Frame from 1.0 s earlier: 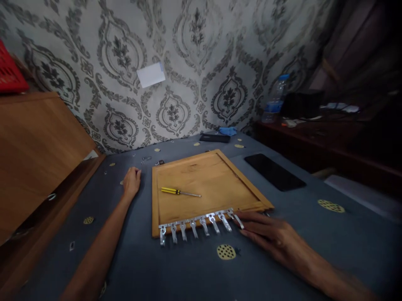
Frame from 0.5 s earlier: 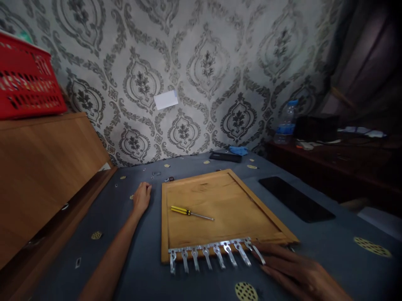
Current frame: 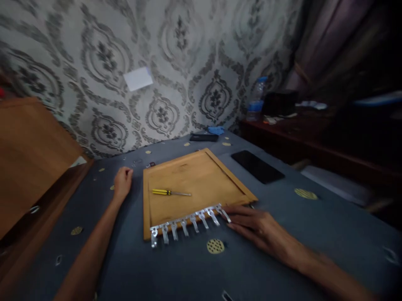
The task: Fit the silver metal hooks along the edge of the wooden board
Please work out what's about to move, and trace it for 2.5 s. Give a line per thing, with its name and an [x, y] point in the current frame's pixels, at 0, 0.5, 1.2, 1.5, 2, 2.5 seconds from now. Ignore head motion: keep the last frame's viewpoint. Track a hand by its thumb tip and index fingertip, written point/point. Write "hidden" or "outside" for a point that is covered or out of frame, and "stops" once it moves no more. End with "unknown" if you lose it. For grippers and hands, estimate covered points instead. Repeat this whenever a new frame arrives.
left hand: [136, 168]/[132, 164] [194, 187]/[190, 191] [218, 201]/[213, 205] [218, 201]/[212, 206] [218, 202]/[213, 206] [221, 204]/[213, 206]

